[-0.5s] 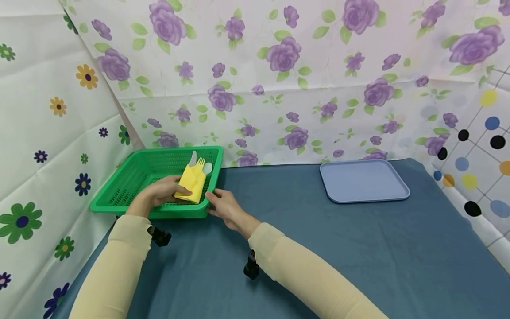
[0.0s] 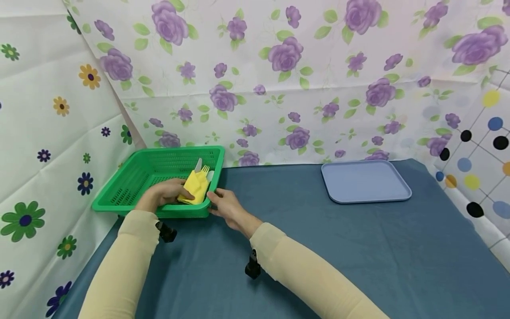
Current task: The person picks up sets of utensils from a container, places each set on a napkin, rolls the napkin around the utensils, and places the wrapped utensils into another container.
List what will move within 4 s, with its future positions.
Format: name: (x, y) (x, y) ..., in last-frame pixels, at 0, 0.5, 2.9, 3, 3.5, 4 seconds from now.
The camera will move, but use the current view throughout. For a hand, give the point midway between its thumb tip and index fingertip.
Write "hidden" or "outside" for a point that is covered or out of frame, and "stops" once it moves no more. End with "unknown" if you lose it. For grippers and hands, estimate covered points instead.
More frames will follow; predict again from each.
left hand: (194, 190) (199, 198) stops

